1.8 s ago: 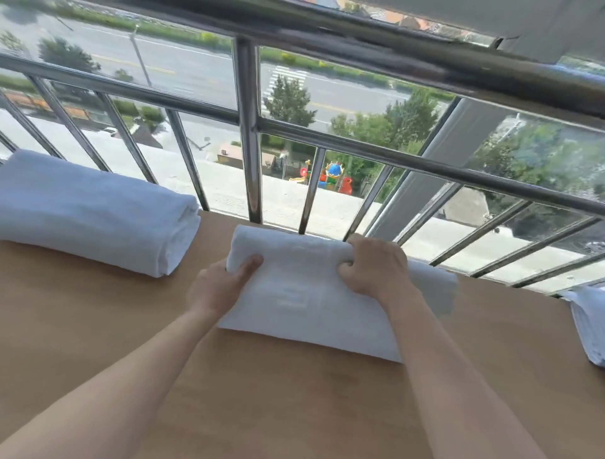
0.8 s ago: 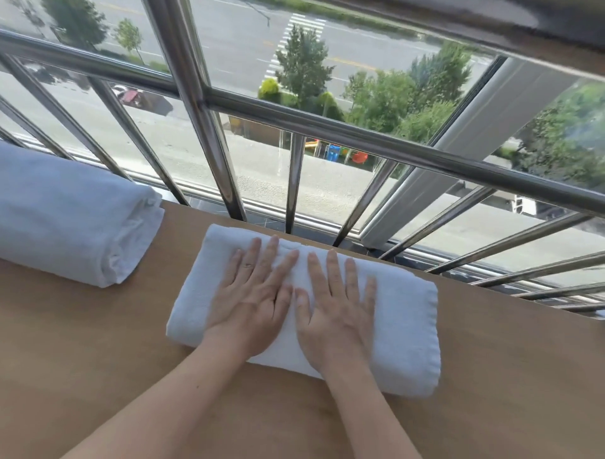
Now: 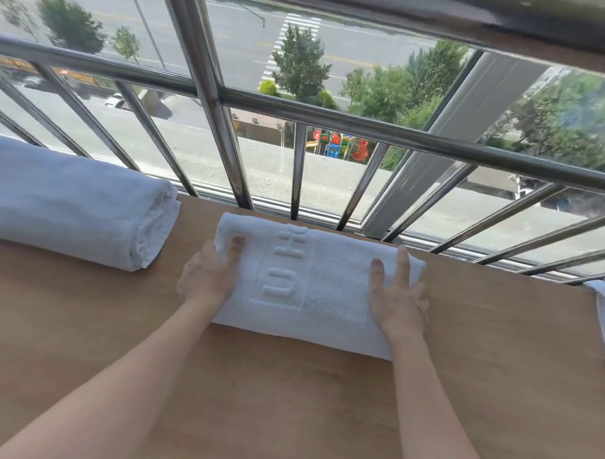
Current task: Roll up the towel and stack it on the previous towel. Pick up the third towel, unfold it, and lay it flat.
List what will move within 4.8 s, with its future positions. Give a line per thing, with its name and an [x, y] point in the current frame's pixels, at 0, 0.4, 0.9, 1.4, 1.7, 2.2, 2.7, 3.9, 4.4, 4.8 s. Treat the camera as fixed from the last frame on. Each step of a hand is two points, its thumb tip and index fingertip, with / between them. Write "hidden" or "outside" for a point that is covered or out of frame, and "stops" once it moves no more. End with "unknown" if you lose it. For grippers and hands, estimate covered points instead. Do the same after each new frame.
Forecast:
white embossed towel: [312, 286] [300, 294] [42, 266] outside outside outside outside outside stops
left hand: [237, 233]/[218, 250] [226, 215]/[217, 255] outside/[5, 199] outside outside outside/[8, 115] [9, 157]/[38, 131] outside outside outside
right hand: [377, 259]/[403, 246] [378, 272]/[397, 260] [215, 231]/[256, 215] [74, 143]/[118, 136] [99, 150]/[142, 150] [30, 138]/[65, 117] [18, 160]/[65, 139] outside outside outside

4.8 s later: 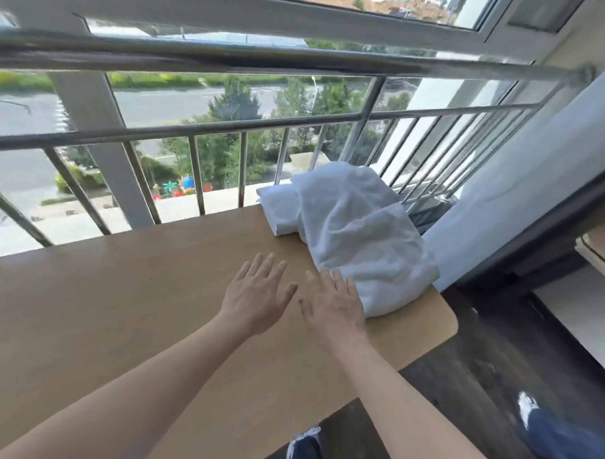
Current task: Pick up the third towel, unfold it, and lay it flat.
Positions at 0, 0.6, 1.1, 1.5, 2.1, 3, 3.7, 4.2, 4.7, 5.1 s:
white embossed towel: [367, 241] [374, 240] [371, 240] [379, 231] [354, 228] [66, 375] [60, 393] outside outside outside
left hand: [294, 281]/[283, 255] [355, 239]/[335, 221] [347, 243]/[335, 233] [368, 234]/[350, 215] [295, 216]/[276, 198] outside outside outside outside outside
right hand: [303, 294]/[310, 267] [365, 237]/[368, 219] [355, 227]/[363, 232] [372, 202]/[378, 217] [325, 170]/[338, 191] outside outside outside outside outside

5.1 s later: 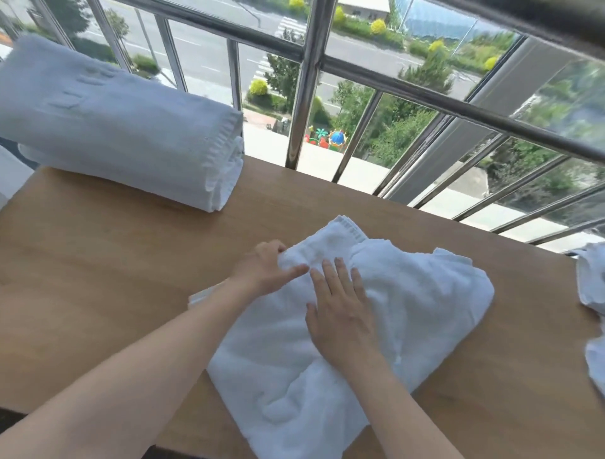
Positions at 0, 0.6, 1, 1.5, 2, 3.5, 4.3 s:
white embossed towel: [340, 331] [342, 339] [355, 345] [361, 341] [350, 329] [346, 321] [342, 320]
left hand: [308, 266]/[284, 251] [325, 272]/[314, 279] [315, 259]/[310, 270] [265, 248]/[259, 252] [243, 263]/[231, 275] [244, 230]/[226, 218] [401, 361]/[406, 325]
right hand: [312, 302]/[316, 268] [429, 297]/[453, 296] [478, 316]/[488, 306] [390, 317]/[411, 298] [363, 303]/[387, 273] [343, 338]/[362, 309] [462, 335]/[472, 325]

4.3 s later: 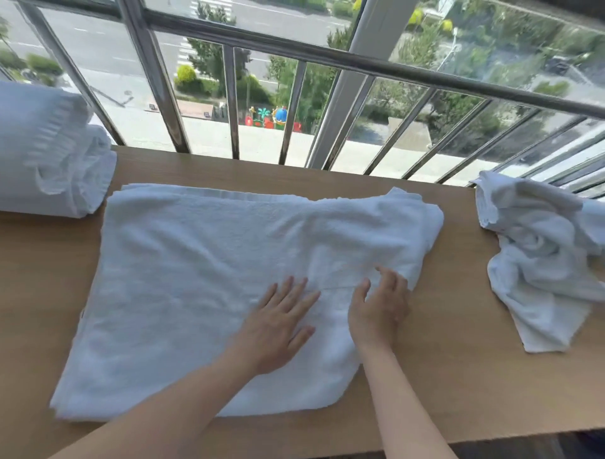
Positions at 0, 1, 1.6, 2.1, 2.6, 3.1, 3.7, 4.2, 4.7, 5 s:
white embossed towel: [251, 298] [290, 300] [276, 316] [313, 310] [331, 309] [339, 304] [344, 301] [338, 302] [337, 306] [333, 305]
left hand: [312, 323]/[316, 287] [368, 276]/[378, 260] [366, 283]/[370, 268] [411, 344]/[392, 298] [444, 349]/[412, 301] [452, 344]/[432, 306] [444, 350]/[439, 314] [447, 342]/[430, 310] [436, 340]/[421, 306] [373, 318]/[359, 286]
right hand: [367, 283]/[377, 271] [417, 243]/[386, 244] [400, 272]/[382, 273] [472, 313]/[486, 316] [495, 324]/[489, 320] [458, 264]/[464, 247] [466, 240]/[470, 218] [477, 282]/[485, 273] [501, 319]/[502, 313] [439, 326]/[439, 301]

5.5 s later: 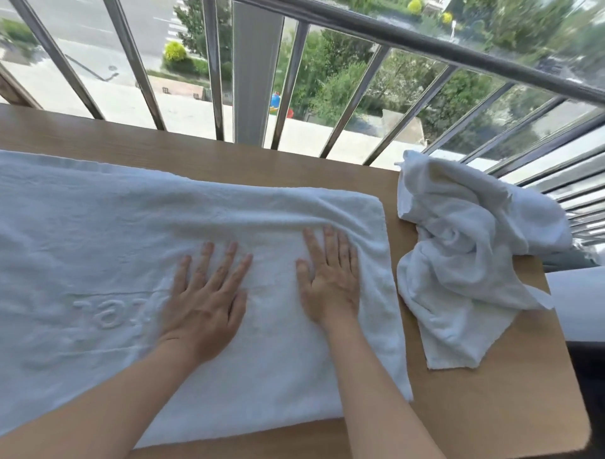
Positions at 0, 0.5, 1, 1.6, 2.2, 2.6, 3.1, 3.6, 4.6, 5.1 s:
white embossed towel: [175, 303] [180, 299] [173, 299] [170, 295] [176, 292] [171, 295] [170, 299] [170, 296] [168, 312] [155, 304]
left hand: [239, 293]/[242, 257] [238, 290]/[237, 254] [237, 289]/[240, 257] [236, 288]/[239, 257] [234, 288]/[237, 254] [234, 289]/[234, 252] [240, 292]/[237, 253] [247, 299]/[245, 257] [124, 362]/[134, 319] [47, 288]/[62, 244]
right hand: [303, 260]/[313, 227] [263, 244]/[256, 212] [235, 211]/[230, 180] [205, 208]/[218, 190] [249, 207]/[252, 182] [263, 222]/[262, 194] [354, 253]/[374, 232] [361, 335]/[388, 311] [155, 336]/[167, 296] [88, 313]/[126, 270]

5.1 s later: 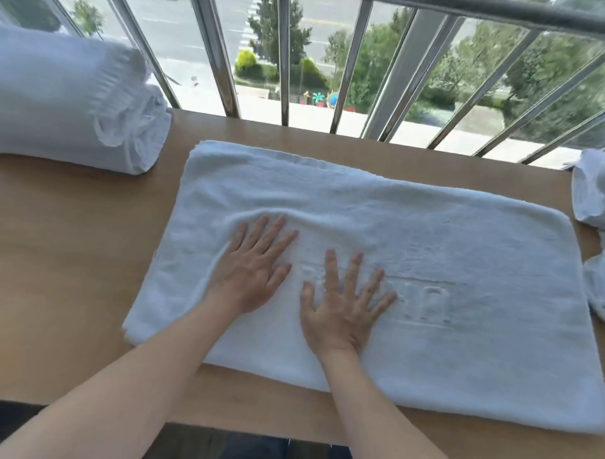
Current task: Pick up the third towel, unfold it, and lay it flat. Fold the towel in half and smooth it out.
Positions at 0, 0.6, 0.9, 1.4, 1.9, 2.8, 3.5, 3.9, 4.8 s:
white embossed towel: [364, 284] [369, 279] [367, 283] [368, 281] [364, 281] [363, 276] [402, 279] [438, 285] [409, 281]
left hand: [286, 263]/[290, 229] [269, 182]/[263, 152] [274, 255]/[269, 218] [245, 205]/[231, 172] [215, 280]/[204, 241] [404, 234]/[399, 203] [564, 270]/[557, 237] [587, 281]/[573, 268] [538, 204]/[497, 207]
right hand: [309, 286]/[335, 253] [312, 288]/[336, 253] [313, 288]/[335, 254] [312, 285]/[333, 253] [310, 286]/[332, 252] [468, 299]/[473, 267] [570, 323]/[582, 310] [587, 344]/[579, 348] [480, 297]/[491, 311]

